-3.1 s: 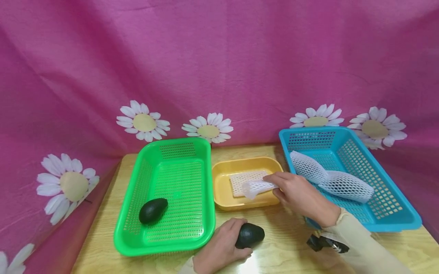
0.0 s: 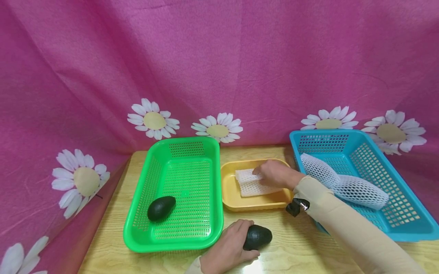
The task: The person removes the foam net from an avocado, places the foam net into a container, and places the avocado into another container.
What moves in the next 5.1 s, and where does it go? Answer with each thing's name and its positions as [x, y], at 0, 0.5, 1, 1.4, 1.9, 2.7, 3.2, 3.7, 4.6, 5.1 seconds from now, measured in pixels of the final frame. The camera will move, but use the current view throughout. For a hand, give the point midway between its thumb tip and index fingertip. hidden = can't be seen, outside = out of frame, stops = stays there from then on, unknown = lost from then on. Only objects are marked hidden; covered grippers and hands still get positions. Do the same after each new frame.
right hand: [258, 177] [259, 183] [258, 184] [259, 184] [261, 181] [262, 186] [262, 191] [265, 198] [267, 208] [267, 210]

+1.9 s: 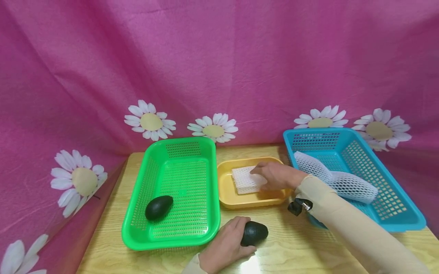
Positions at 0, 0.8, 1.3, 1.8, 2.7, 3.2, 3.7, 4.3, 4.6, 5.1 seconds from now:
dark green avocado: [253, 234] [253, 234] [253, 234] [253, 233] [254, 233] [256, 233] [257, 231] [254, 226] [249, 223] [240, 219]
left hand: [254, 228] [255, 228] [255, 228] [255, 228] [256, 228] [258, 228] [259, 227] [256, 221] [253, 219] [244, 215]
right hand: [256, 179] [257, 183] [257, 188] [260, 194] [263, 204] [263, 206] [261, 205] [259, 202] [256, 202] [248, 202]

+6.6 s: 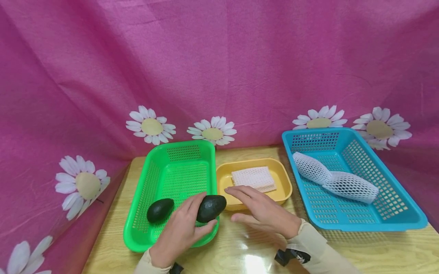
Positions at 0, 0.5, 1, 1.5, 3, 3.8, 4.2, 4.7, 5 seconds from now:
dark green avocado: [210, 209] [196, 207] [193, 209] [185, 209] [179, 215] [179, 219] [178, 230] stops
left hand: [214, 204] [203, 203] [196, 208] [187, 208] [181, 218] [178, 215] [185, 208] [197, 203] [207, 202]
right hand: [231, 202] [224, 200] [218, 200] [212, 203] [208, 204] [210, 204] [212, 205] [221, 202] [233, 196]

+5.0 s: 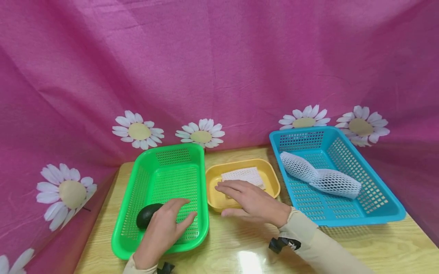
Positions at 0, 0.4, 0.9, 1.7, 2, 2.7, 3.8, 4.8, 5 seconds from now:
left hand: [197, 205] [205, 202] [215, 199] [226, 199] [229, 198] [233, 197] [251, 207] [264, 216] [265, 216]
right hand: [222, 197] [235, 190] [249, 185] [269, 180] [276, 179] [288, 171] [299, 166] [304, 164] [304, 164]

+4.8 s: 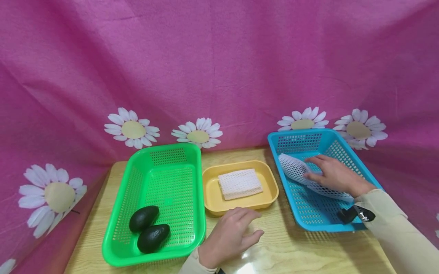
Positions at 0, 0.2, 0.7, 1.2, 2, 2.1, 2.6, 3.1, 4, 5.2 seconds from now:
avocado in white foam net: [329, 190] [329, 190] [329, 190] [329, 190] [321, 183] [322, 183] [322, 185] [323, 181] [320, 183] [287, 200]
left hand: [263, 220] [263, 220] [266, 221] [265, 221] [265, 220] [265, 220] [265, 220] [266, 223] [265, 226] [259, 230]
right hand: [302, 167] [302, 167] [303, 170] [305, 173] [316, 181] [319, 182] [323, 186] [322, 183] [317, 182] [287, 187]

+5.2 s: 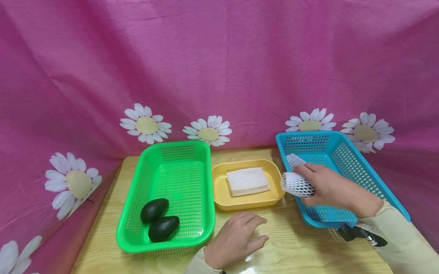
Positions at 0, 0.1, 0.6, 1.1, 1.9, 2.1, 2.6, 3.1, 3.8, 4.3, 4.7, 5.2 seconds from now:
avocado in white foam net: [302, 185] [297, 187] [282, 198] [271, 208] [263, 220] [263, 222] [261, 224] [258, 226] stops
left hand: [267, 225] [266, 226] [265, 225] [262, 219] [251, 215] [252, 214] [251, 223] stops
right hand: [295, 184] [292, 186] [280, 195] [269, 205] [262, 218] [261, 220] [259, 223] [254, 223] [251, 221] [253, 222] [253, 221] [256, 219]

